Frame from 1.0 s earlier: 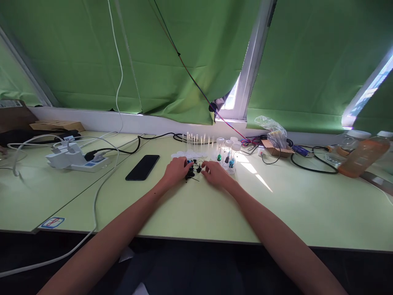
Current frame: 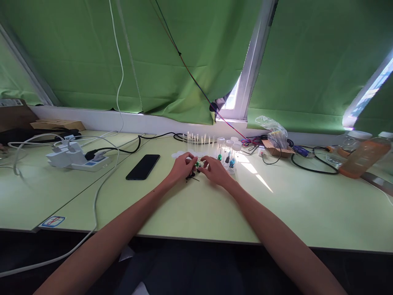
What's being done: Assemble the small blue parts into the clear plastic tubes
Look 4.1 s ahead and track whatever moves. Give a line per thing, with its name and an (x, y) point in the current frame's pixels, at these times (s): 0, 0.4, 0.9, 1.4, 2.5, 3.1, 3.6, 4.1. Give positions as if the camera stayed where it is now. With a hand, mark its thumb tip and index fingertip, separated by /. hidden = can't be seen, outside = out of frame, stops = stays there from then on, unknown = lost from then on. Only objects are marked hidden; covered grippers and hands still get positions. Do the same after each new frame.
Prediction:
small black flower on a stick: (199, 169) (199, 169) (199, 169) (199, 171) (204, 178) stops
left hand: (200, 157)/(195, 162) (202, 158)/(198, 163) (199, 162)/(195, 169) (200, 160)/(198, 167) (198, 177)/(200, 179) (200, 176)/(200, 178) (200, 175)/(198, 178) (200, 176)/(200, 174)
right hand: (199, 168)/(200, 163) (198, 169)/(200, 171) (202, 165)/(204, 169) (200, 164)/(203, 169) (202, 162)/(204, 167) (202, 162)/(204, 167) (202, 163)/(205, 168) (203, 160)/(206, 166)

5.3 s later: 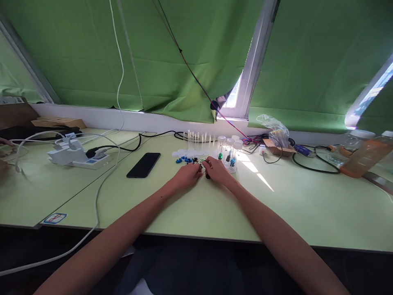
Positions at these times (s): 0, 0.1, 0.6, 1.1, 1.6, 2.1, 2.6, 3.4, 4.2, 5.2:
left hand: (200, 173)/(199, 176) (200, 173)/(199, 175) (201, 172)/(199, 174) (198, 173)/(200, 172) (200, 173)/(203, 172) (204, 170)/(204, 173) (207, 166)/(206, 169) (209, 164)/(208, 168) (202, 155)/(199, 161) (196, 150)/(192, 155)
right hand: (203, 162)/(206, 168) (203, 162)/(206, 168) (203, 162)/(206, 167) (203, 161)/(207, 165) (204, 158)/(208, 163) (207, 152)/(210, 159) (210, 149)/(212, 156) (214, 146)/(215, 154) (214, 148)/(215, 155) (202, 161)/(203, 163)

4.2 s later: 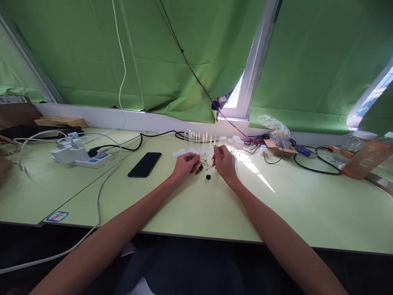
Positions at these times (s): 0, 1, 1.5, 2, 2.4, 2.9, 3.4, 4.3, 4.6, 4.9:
left hand: (203, 155)/(200, 160) (196, 149)/(193, 155) (196, 149)/(193, 153) (198, 150)/(195, 154) (198, 150)/(196, 154) (198, 152)/(197, 156) (200, 152)/(198, 156) (202, 153)/(201, 157) (203, 154)/(202, 158) (204, 156)/(204, 157)
right hand: (215, 148)/(216, 155) (203, 161)/(204, 163) (202, 162)/(203, 165) (203, 161)/(204, 164) (203, 159)/(204, 163) (201, 160)/(204, 163) (200, 161)/(204, 160) (203, 160)/(201, 160) (204, 159)/(201, 159) (205, 158)/(203, 156)

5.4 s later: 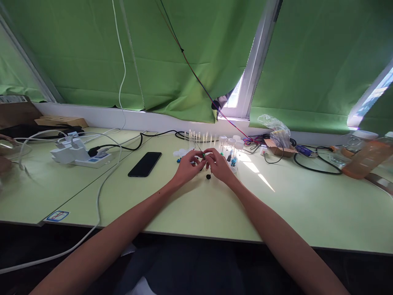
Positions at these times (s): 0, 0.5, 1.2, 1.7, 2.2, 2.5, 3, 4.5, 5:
small green flower with thin stem: (203, 155) (202, 156) (202, 157) (202, 157) (201, 156) (200, 156) (199, 155) (189, 152) (187, 152)
left hand: (208, 161)/(206, 155) (206, 159)/(205, 159) (205, 157)/(201, 160) (207, 159)/(203, 159) (204, 158)/(204, 159) (203, 157)/(203, 158) (201, 156)/(202, 157) (193, 153)/(194, 153) (191, 152)/(192, 152)
right hand: (206, 156)/(203, 154) (206, 156)/(204, 154) (202, 165)/(203, 158) (205, 164)/(204, 155) (203, 163)/(203, 155) (202, 163)/(203, 155) (211, 161)/(206, 160) (216, 147)/(214, 152) (204, 162)/(203, 158)

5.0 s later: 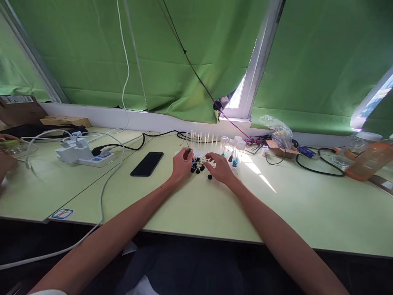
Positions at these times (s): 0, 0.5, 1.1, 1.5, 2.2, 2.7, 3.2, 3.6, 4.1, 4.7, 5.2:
small black flower on a stick: (210, 177) (208, 174) (206, 170) (204, 168) (205, 169) (205, 168) (204, 168) hidden hidden hidden (204, 167)
right hand: (205, 162)/(204, 158) (205, 172)/(199, 165) (207, 171)/(197, 167) (210, 169)/(201, 170) (210, 169)/(201, 158) (212, 169)/(202, 158) (208, 166)/(201, 157) (202, 164)/(200, 157) (201, 165)/(201, 156) (198, 167)/(200, 157) (197, 170)/(201, 156)

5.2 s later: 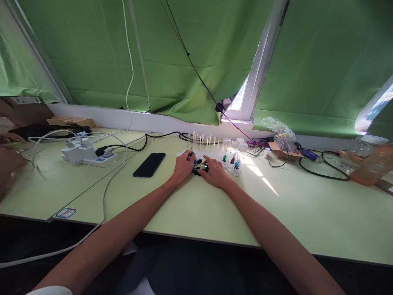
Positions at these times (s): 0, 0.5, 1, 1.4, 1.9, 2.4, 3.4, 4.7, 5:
right hand: (199, 171)/(202, 157) (198, 174)/(202, 156) (200, 173)/(203, 156) (201, 172)/(204, 156) (202, 170)/(205, 156) (213, 168)/(206, 157) (213, 168)/(208, 160) (212, 165)/(208, 163) (212, 162)/(208, 160)

